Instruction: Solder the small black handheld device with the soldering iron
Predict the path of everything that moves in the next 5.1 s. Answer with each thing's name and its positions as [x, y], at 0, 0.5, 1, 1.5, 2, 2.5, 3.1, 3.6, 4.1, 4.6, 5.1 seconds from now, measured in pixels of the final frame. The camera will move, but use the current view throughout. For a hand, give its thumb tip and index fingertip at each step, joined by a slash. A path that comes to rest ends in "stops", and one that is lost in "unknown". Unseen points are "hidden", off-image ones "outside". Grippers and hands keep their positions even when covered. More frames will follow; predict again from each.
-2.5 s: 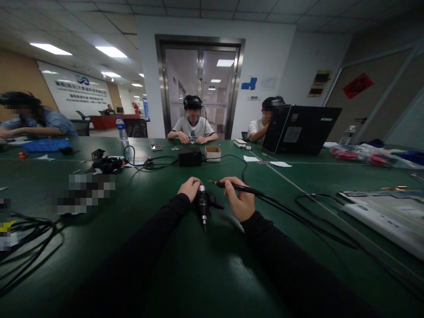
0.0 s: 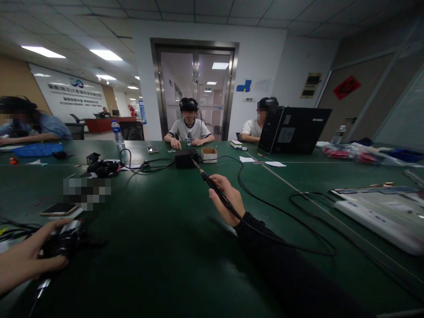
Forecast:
black handheld device with metal tip: hidden [145, 226] [200, 203] stops
black corded soldering iron: [213, 185] [229, 184] [231, 183] [232, 183] [226, 185] [221, 191] stops
right hand: [211, 191]/[209, 178] [221, 181]/[220, 173] [224, 179]/[223, 174] [225, 179]/[223, 174] [220, 183]/[216, 181] [216, 190]/[209, 188] stops

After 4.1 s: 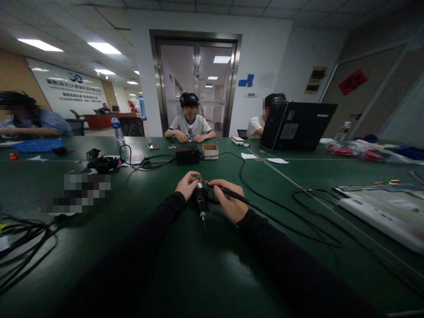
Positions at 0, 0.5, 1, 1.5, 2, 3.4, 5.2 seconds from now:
black corded soldering iron: [221, 188] [222, 188] [223, 188] [223, 188] [222, 188] [229, 184] [254, 178]
right hand: [216, 186]/[208, 187] [216, 186]/[209, 187] [217, 185]/[210, 186] [217, 186]/[210, 187] [217, 186]/[210, 187] [223, 180]/[216, 179] [254, 175]/[246, 174]

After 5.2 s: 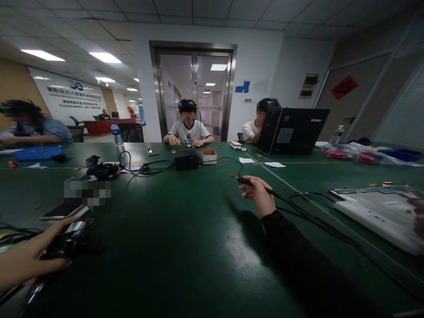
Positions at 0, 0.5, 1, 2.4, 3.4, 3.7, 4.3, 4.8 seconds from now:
black handheld device with metal tip: hidden hidden [188, 205] [200, 201] stops
black corded soldering iron: [250, 183] [241, 182] [234, 184] [221, 194] stops
right hand: [250, 180]/[243, 178] [240, 178]/[233, 177] [233, 178]/[226, 179] [216, 191]/[212, 189] stops

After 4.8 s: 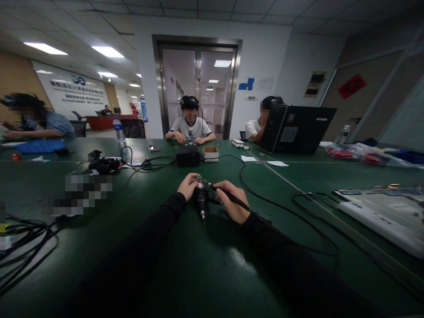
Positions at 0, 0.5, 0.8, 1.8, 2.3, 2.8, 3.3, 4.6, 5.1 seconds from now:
black handheld device with metal tip: [201, 198] [202, 198] [201, 199] [202, 198] [201, 198] [202, 198] [201, 200] [74, 236] [111, 231]
left hand: [199, 183]/[200, 177] [198, 183]/[200, 177] [198, 183]/[200, 177] [199, 184]/[200, 177] [199, 183]/[200, 178] [195, 184]/[198, 179] [202, 185]/[197, 182] [79, 241]/[93, 210] [116, 237]/[122, 207]

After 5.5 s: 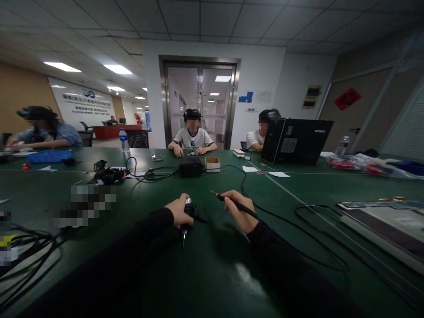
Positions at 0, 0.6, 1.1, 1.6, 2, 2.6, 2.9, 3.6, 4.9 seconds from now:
black handheld device with metal tip: [187, 215] [204, 210] stops
left hand: [192, 223]/[190, 201] [210, 218]/[203, 195] [205, 189]/[201, 193] [204, 195]/[203, 195] [205, 195]/[203, 190] [199, 193]/[200, 188] stops
right hand: [226, 197]/[221, 198] [225, 198]/[220, 198] [225, 198]/[221, 199] [225, 198]/[221, 198] [225, 198]/[221, 198] [222, 200]/[217, 200] [219, 202]/[214, 200] stops

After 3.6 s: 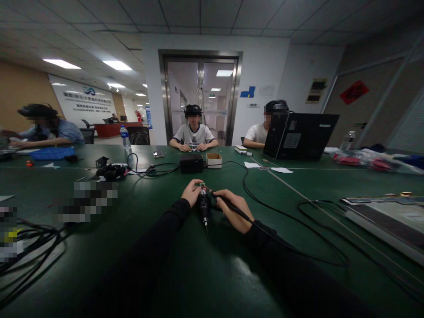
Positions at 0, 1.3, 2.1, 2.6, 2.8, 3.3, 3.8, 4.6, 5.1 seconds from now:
right hand: [219, 199]/[214, 195] [220, 199]/[215, 196] [221, 198]/[216, 196] [220, 198]/[215, 197] [221, 197]/[216, 196] [221, 198]/[216, 197] [224, 195]/[220, 194] stops

